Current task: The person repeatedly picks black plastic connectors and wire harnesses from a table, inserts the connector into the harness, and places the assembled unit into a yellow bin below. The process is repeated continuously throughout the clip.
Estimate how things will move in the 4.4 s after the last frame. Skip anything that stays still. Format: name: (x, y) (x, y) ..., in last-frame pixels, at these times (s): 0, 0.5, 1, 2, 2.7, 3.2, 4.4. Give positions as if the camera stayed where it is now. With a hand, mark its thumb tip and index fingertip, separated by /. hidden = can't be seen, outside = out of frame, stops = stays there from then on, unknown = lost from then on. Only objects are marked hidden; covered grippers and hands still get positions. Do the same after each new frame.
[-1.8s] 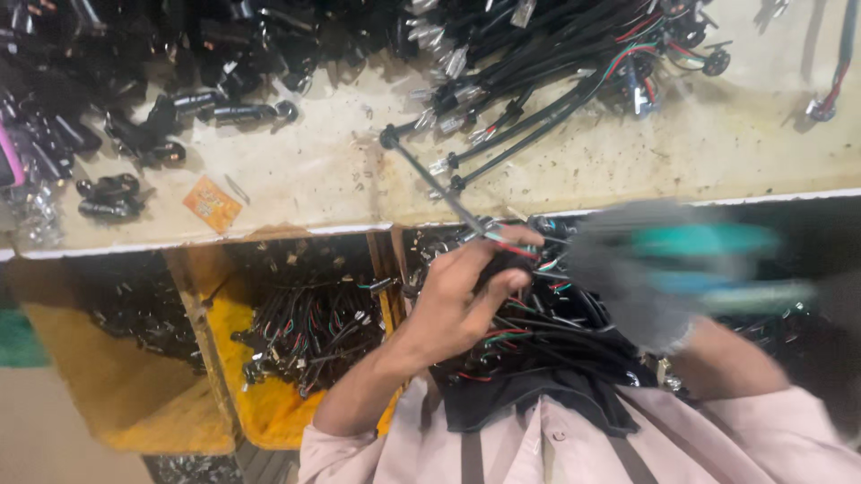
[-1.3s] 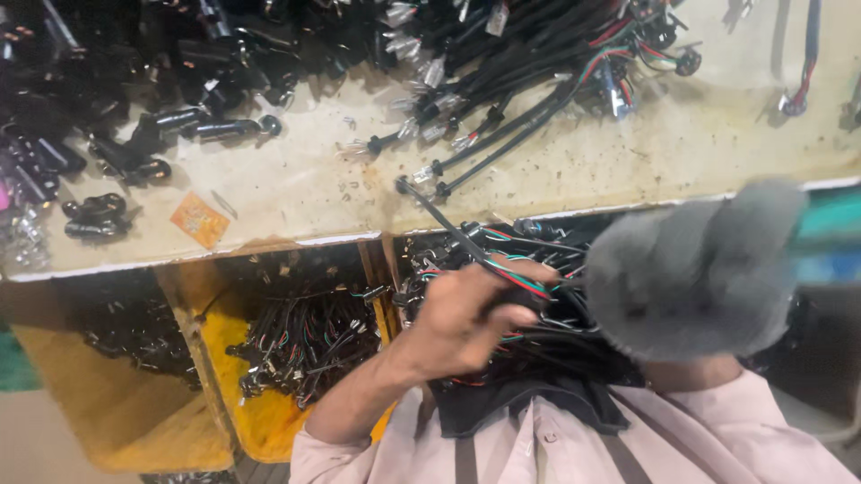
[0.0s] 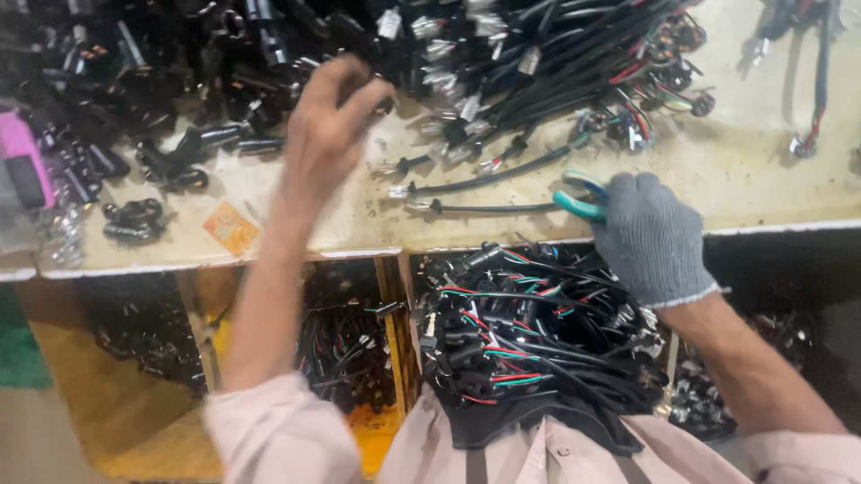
teal-handled pliers: (589, 202) (562, 328) (774, 300) (620, 97) stops
bundle of assembled wire harnesses: (538, 329) (538, 329) (538, 329) (540, 330) (537, 331) (556, 329) (566, 315)
black wire harness: (500, 208) (453, 233) (445, 277) hidden hidden hidden hidden
black cylindrical connector: (361, 86) (518, 268) (515, 305) hidden hidden hidden hidden
left hand: (377, 112)/(383, 86) (524, 278)/(542, 254) (532, 309)/(546, 285) (547, 369)/(590, 280) (545, 355)/(580, 254) (542, 346)/(573, 262) (586, 313)/(589, 251)
right hand: (600, 220)/(620, 208) (557, 307)/(554, 273) (615, 314)/(632, 298) (577, 259)/(583, 258) (568, 254)/(573, 244) (617, 186)/(637, 142) (628, 311)/(652, 253)

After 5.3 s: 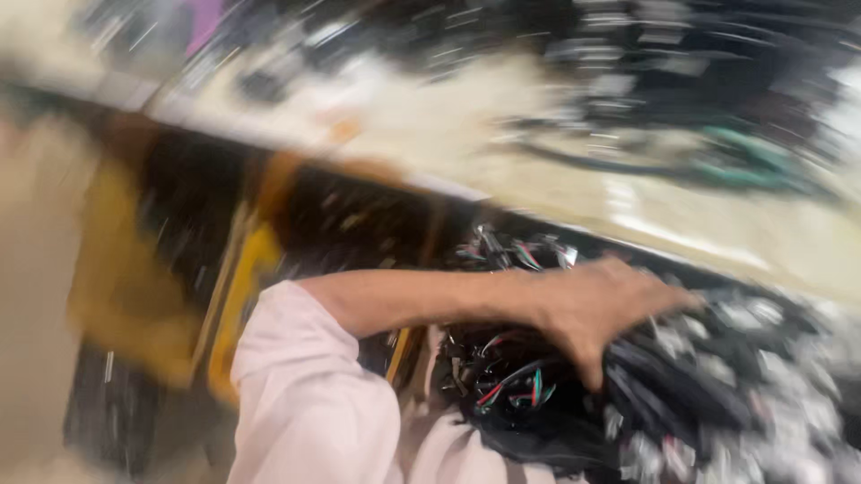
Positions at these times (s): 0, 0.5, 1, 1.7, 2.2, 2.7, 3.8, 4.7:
teal-handled pliers: (747, 164) (747, 164) (747, 164) (747, 164) (747, 164) (747, 164) (813, 166) (670, 145)
bundle of assembled wire harnesses: (646, 370) (426, 292) (301, 322) (357, 277) stops
heap of black connectors: (390, 34) (390, 34) (390, 34) (390, 34) outside outside (392, 23) (392, 23)
black cylindrical connector: hidden hidden hidden hidden hidden hidden (545, 191) (538, 171)
left hand: (597, 392)/(694, 297) (383, 351)/(321, 227) (384, 359)/(346, 313) (306, 21)/outside outside outside (571, 220)/(553, 177) (543, 173)/(545, 169)
right hand: (589, 365)/(603, 330) (375, 363)/(364, 341) (350, 373)/(337, 357) (343, 171)/(310, 134) (267, 133)/(224, 60) (355, 132)/(327, 81) (758, 136)/(794, 99) (685, 158)/(711, 114)

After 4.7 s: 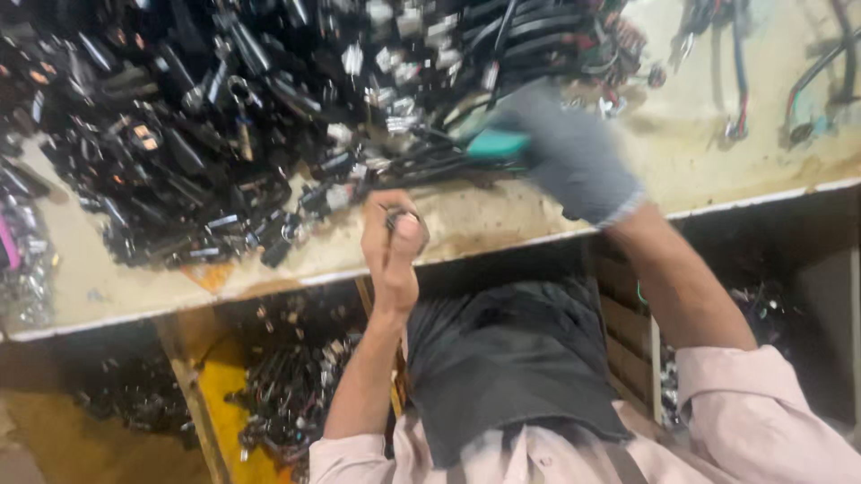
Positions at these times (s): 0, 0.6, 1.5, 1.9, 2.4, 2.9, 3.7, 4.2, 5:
teal-handled pliers: (500, 140) (541, 242) (631, 220) (509, 94) (537, 227) (538, 264) (641, 254) (446, 124) (527, 225)
black cylindrical connector: (401, 223) (455, 256) (494, 282) hidden hidden hidden hidden hidden hidden
black wire harness: hidden (481, 183) (477, 199) (607, 261) hidden hidden hidden hidden hidden
black cylindrical connector: hidden hidden hidden hidden (286, 245) (407, 301) (480, 300) hidden hidden
black wire harness: hidden hidden hidden (461, 188) (461, 188) (477, 190) (446, 223) hidden hidden
black wire harness: hidden hidden hidden (395, 196) (395, 196) (395, 196) (395, 196) (395, 196) (464, 193)
left hand: (405, 225)/(407, 215) (475, 264)/(475, 240) (519, 290)/(513, 259) (578, 368)/(603, 334) (346, 277)/(332, 261) (417, 309)/(394, 281) (488, 296)/(489, 274) (536, 351)/(551, 295) (469, 276)/(478, 247)
right hand: (517, 154)/(514, 115) (549, 232)/(545, 219) (593, 230)/(595, 244) (490, 122)/(502, 104) (546, 221)/(530, 195) (544, 252)/(529, 225) (533, 280)/(538, 276) (457, 148)/(443, 115) (544, 227)/(539, 206)

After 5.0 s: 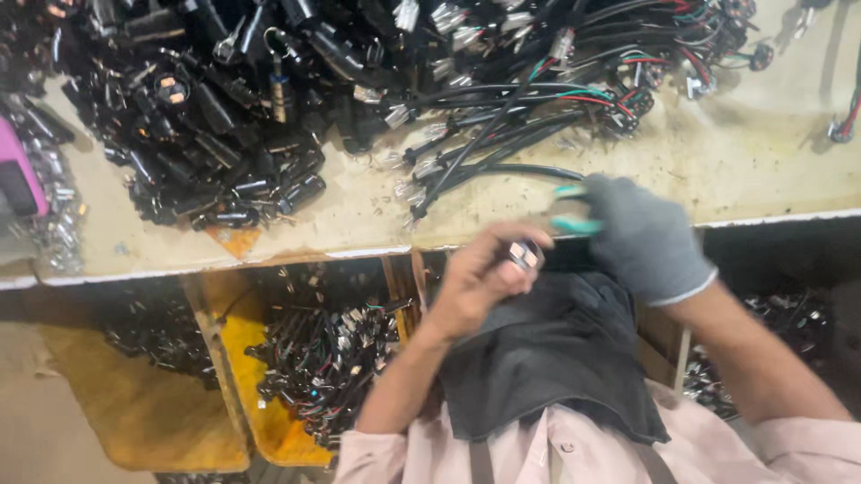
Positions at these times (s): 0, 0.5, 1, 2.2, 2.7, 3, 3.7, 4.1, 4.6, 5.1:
teal-handled pliers: (579, 212) (714, 253) (491, 161) (545, 189) (673, 245) (582, 247) (587, 151) (595, 234) (626, 203) (679, 320)
black cylindrical connector: (522, 255) (527, 274) (611, 403) hidden hidden hidden hidden hidden hidden hidden
black wire harness: (511, 169) (488, 201) (548, 300) hidden hidden hidden hidden hidden hidden hidden
black cylindrical connector: hidden hidden hidden (366, 161) (512, 270) (522, 282) hidden hidden hidden hidden
black wire harness: hidden hidden hidden (471, 171) (517, 192) (465, 200) (561, 216) hidden hidden hidden
black cylindrical connector: hidden hidden hidden hidden hidden hidden hidden hidden (390, 75) (540, 272)
black wire harness: hidden hidden hidden hidden hidden hidden hidden (515, 155) (547, 159) (526, 215)
left hand: (516, 267)/(528, 236) (549, 288)/(545, 257) (584, 386)/(611, 322) (386, 187)/(370, 153) (526, 289)/(536, 254) (537, 286)/(531, 255) (500, 310)/(531, 252) (391, 99)/(369, 60) (383, 110)/(390, 87) (545, 283)/(558, 259)
right hand: (599, 217)/(597, 193) (596, 272)/(603, 269) (518, 178)/(522, 151) (561, 197)/(574, 173) (590, 270)/(609, 257) (552, 266)/(557, 258) (594, 142)/(601, 106) (607, 230)/(594, 199) (631, 221)/(636, 197) (630, 278)/(626, 268)

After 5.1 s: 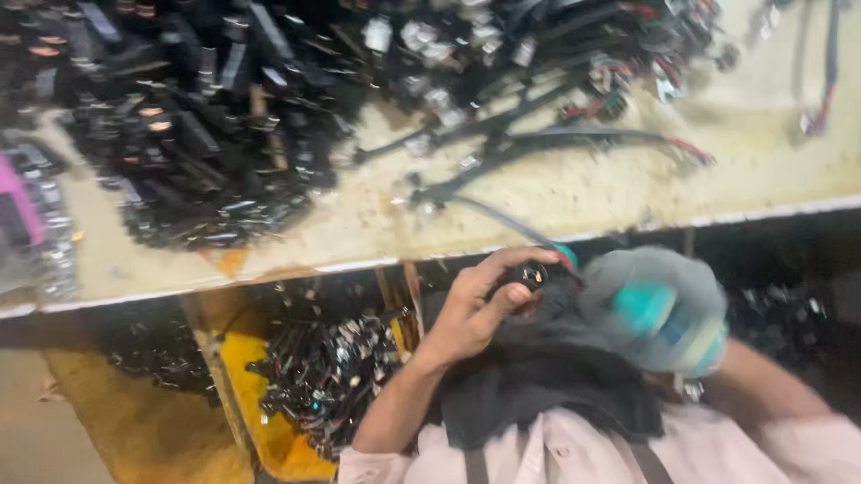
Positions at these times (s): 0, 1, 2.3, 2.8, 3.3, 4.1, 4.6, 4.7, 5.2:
teal-handled pliers: (662, 320) (767, 201) (726, 285) (563, 204) (646, 235) (644, 159) (599, 113) (611, 173) (597, 236)
black cylindrical connector: (525, 277) (523, 256) hidden hidden hidden hidden hidden hidden hidden
black wire harness: (579, 137) (579, 137) (468, 235) hidden hidden hidden hidden hidden hidden
black wire harness: hidden (491, 163) (491, 163) (475, 176) (485, 173) hidden hidden hidden hidden
black cylindrical connector: hidden hidden hidden hidden hidden hidden (403, 82) (394, 103) (477, 271)
black wire harness: hidden hidden hidden hidden (507, 161) (507, 161) (507, 163) (507, 171) (502, 225)
black wire harness: hidden hidden hidden hidden (514, 169) (514, 169) (514, 170) (514, 177) (509, 211)
left hand: (529, 288)/(542, 263) (539, 261)/(533, 229) (537, 301)/(537, 272) (380, 189)/(367, 172) (498, 267)/(513, 257) (536, 306)/(549, 259) (421, 99)/(394, 87) (404, 110)/(381, 94) (490, 264)/(498, 269)
right hand: (613, 279)/(608, 270) (680, 176)/(690, 172) (629, 288)/(645, 285) (575, 202)/(576, 186) (587, 241)/(583, 216) (604, 168)/(616, 142) (584, 138)/(605, 92) (584, 151)/(611, 118) (593, 223)/(603, 198)

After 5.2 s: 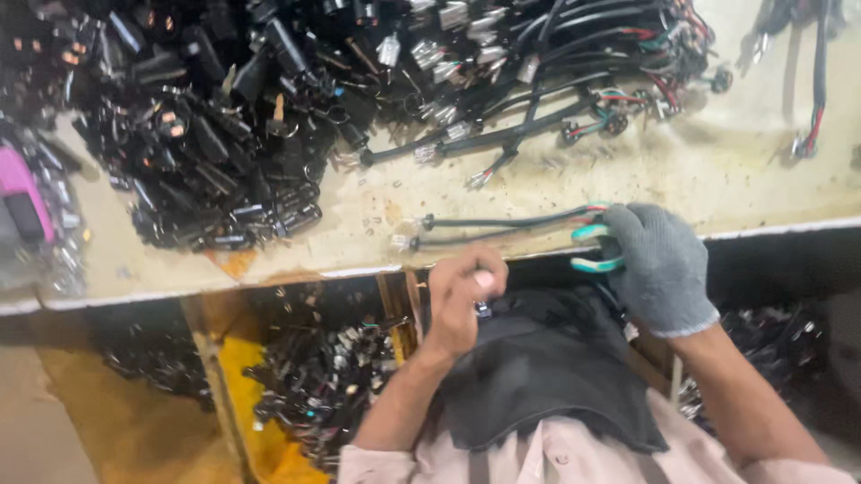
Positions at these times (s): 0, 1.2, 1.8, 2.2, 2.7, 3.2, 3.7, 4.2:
teal-handled pliers: (597, 249) (666, 214) (579, 218) (654, 196) (603, 281) (604, 116) (576, 218) (608, 202)
black wire harness: (504, 235) (513, 279) hidden hidden hidden hidden hidden hidden
black cylindrical connector: hidden hidden (340, 136) (431, 237) (510, 291) hidden hidden hidden
black wire harness: (511, 222) (501, 206) (495, 222) (522, 172) (440, 243) hidden hidden hidden
black wire harness: hidden hidden hidden hidden hidden hidden (494, 178) (520, 172)
left hand: (492, 273)/(500, 278) (543, 337)/(561, 278) (353, 171)/(367, 137) (464, 225)/(462, 192) (532, 304)/(522, 275) (503, 318)/(526, 272) (359, 107)/(373, 96) (439, 224)/(448, 194)
right hand: (593, 235)/(604, 211) (600, 216)/(610, 215) (602, 228)/(594, 197) (601, 217)/(604, 206) (570, 277)/(571, 258) (593, 130)/(614, 112) (586, 211)/(592, 193) (591, 213)/(609, 163)

